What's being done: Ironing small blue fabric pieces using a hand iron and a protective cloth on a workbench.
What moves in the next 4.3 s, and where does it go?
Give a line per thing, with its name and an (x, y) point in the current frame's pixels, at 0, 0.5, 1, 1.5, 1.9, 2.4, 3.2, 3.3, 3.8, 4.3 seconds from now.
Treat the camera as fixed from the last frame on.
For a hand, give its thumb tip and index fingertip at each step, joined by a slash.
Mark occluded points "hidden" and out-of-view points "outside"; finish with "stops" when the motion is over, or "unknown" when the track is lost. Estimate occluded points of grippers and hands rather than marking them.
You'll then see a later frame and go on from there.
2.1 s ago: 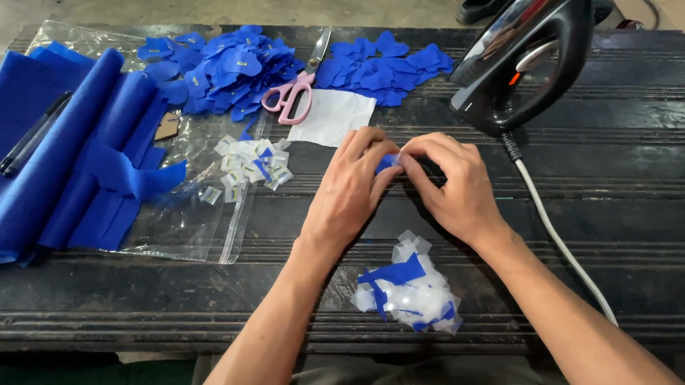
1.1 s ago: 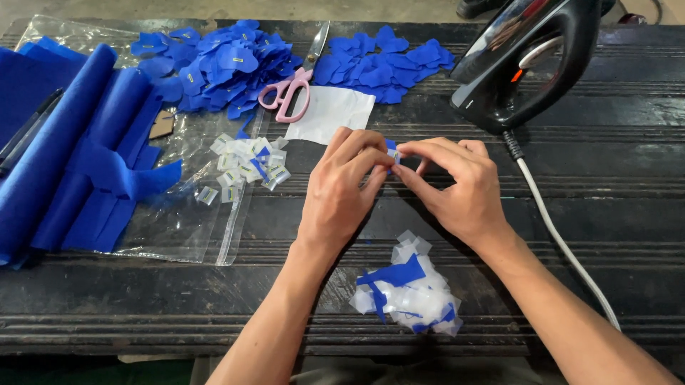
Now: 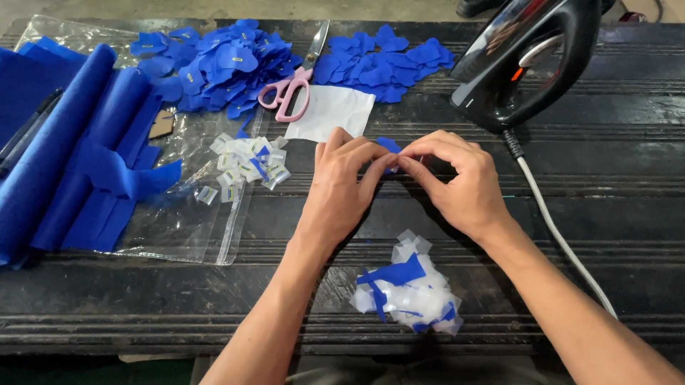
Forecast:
small clear label film: (394, 161) (391, 159) (394, 164) (394, 163) (393, 163) (381, 155) (401, 142) (394, 146) (385, 154) (383, 156)
left hand: (395, 157)/(390, 166) (393, 151)/(387, 162) (395, 155)/(390, 167) (393, 154)/(389, 168) (392, 153)/(388, 168) (380, 143)/(377, 159) (369, 142)/(379, 138) (375, 154)/(380, 145) (378, 159)/(379, 148) (384, 167)/(385, 151)
right hand: (396, 159)/(399, 154) (410, 142)/(403, 149) (400, 154)/(401, 160) (398, 154)/(400, 153) (416, 139)/(416, 149) (380, 217)/(385, 156) (402, 152)/(405, 143) (397, 154)/(398, 144) (390, 162)/(392, 152) (390, 160)/(391, 145)

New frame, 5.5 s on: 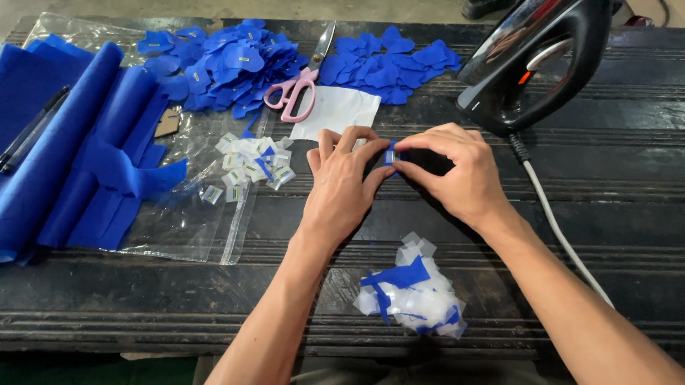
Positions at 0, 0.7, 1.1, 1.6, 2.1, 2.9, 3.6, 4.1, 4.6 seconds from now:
white protective cloth: (337, 111) (337, 111) (337, 111) (337, 111) (337, 111) (338, 116) (370, 123) (389, 144) (389, 155)
left hand: (391, 171)/(386, 149) (391, 170)/(386, 148) (391, 170)/(386, 148) (391, 169)/(386, 147) (391, 171)/(387, 148) (346, 155)/(342, 113) (380, 145)/(371, 117) (357, 148)/(351, 142) (361, 151)/(355, 145)
right hand: (396, 162)/(398, 147) (397, 162)/(398, 146) (395, 163)/(398, 145) (397, 163)/(398, 145) (396, 163)/(398, 143) (401, 162)/(404, 140) (420, 136)/(403, 106) (434, 130)/(413, 131) (473, 119)/(458, 141)

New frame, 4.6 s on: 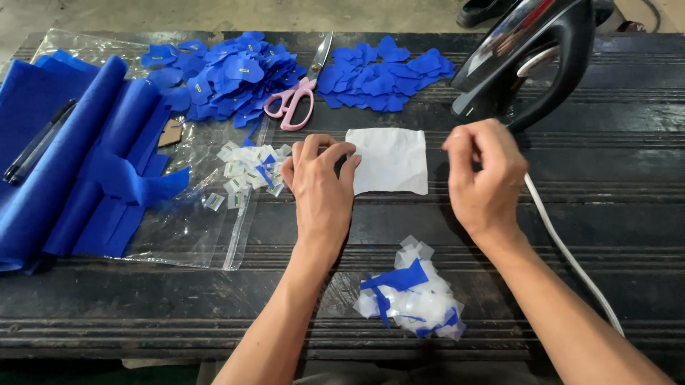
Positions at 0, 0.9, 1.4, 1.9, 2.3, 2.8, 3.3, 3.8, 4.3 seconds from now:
black and chrome hand iron: (523, 65) (521, 48) (458, 121) (473, 169) (485, 171) (483, 176) (482, 170) (485, 172) (478, 171)
right hand: (465, 125)/(451, 146) (555, 40)/(566, 50) (460, 84)/(495, 108) (453, 142)/(504, 140) (459, 154)/(508, 141) (461, 162)/(500, 136) (458, 158)/(500, 146) (462, 162)/(503, 145) (457, 160)/(499, 152)

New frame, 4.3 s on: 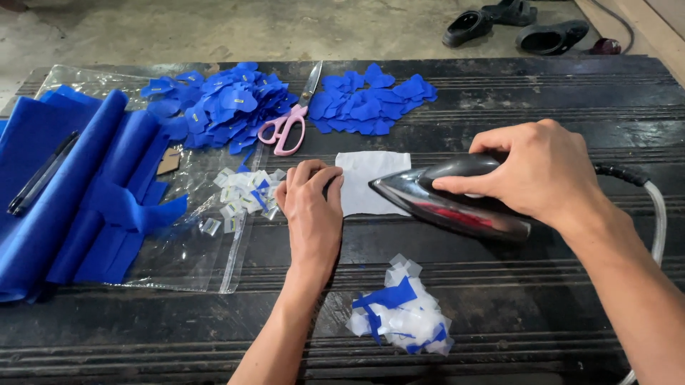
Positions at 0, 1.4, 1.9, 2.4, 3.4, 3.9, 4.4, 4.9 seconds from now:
black and chrome hand iron: (457, 194) (486, 73) (490, 84) stops
white protective cloth: (372, 183) (372, 183) (372, 183) (376, 179) (370, 165) (367, 163) (365, 165) (335, 152)
left hand: (339, 180)/(344, 176) (336, 180)/(343, 175) (337, 179)/(341, 177) (413, 234)/(381, 161) (369, 179)/(373, 185) (368, 179)/(368, 187) (365, 176)/(366, 186) (329, 171)/(338, 154)
right hand: (438, 183)/(476, 174) (506, 74)/(524, 99) (513, 87)/(518, 97) (484, 122)/(527, 142) (404, 183)/(400, 181) (388, 187)/(376, 170) (393, 187)/(382, 181) (391, 189)/(383, 189)

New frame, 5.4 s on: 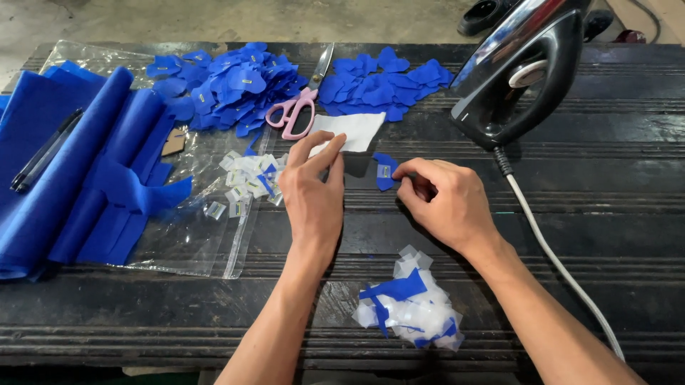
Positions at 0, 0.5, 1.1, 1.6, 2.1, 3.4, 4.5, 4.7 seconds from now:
white protective cloth: (349, 130) (343, 138) (338, 132) (332, 130) stops
small clear label film: (384, 171) (384, 171) (384, 171) (384, 171) (382, 173) (397, 230) hidden hidden
left hand: (339, 155)/(345, 135) (346, 175)/(339, 150) (348, 168)/(332, 142) (365, 166)/(368, 145) (382, 182)/(375, 161) (380, 189)/(377, 165) (383, 184)/(369, 130) (379, 181)/(365, 127)
right hand: (406, 179)/(396, 177) (405, 179)/(395, 180) (404, 179)/(398, 182) (405, 170)/(399, 167) (389, 174)/(389, 164) (399, 231)/(407, 221) (386, 164)/(391, 137) (390, 158)/(390, 134)

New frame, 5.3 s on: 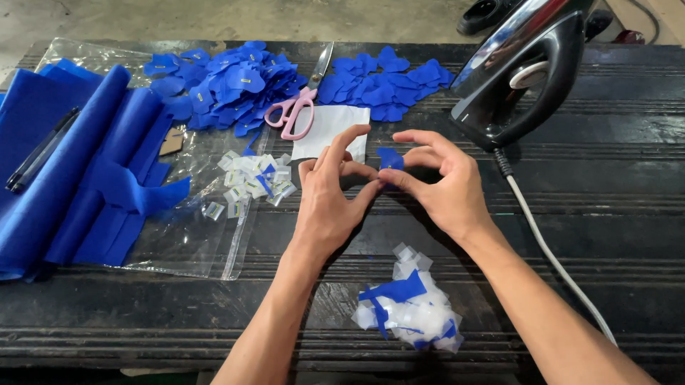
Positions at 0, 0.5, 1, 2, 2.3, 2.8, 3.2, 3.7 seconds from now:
small blue fabric piece: (390, 164) (391, 167) (390, 164) (388, 165) (389, 165) (379, 153) hidden hidden
left hand: (381, 189)/(367, 128) (380, 183)/(365, 128) (378, 180)/(376, 148) (376, 173)/(373, 163) (374, 173)/(372, 165) (362, 165)/(359, 156) (237, 82)/(237, 81) (303, 102)/(314, 107)
right hand: (381, 174)/(391, 139) (385, 175)/(399, 138) (385, 174)/(393, 153) (382, 169)/(388, 162) (388, 167)/(393, 162) (410, 141)/(392, 146) (396, 149)/(388, 147) (392, 156)/(385, 160)

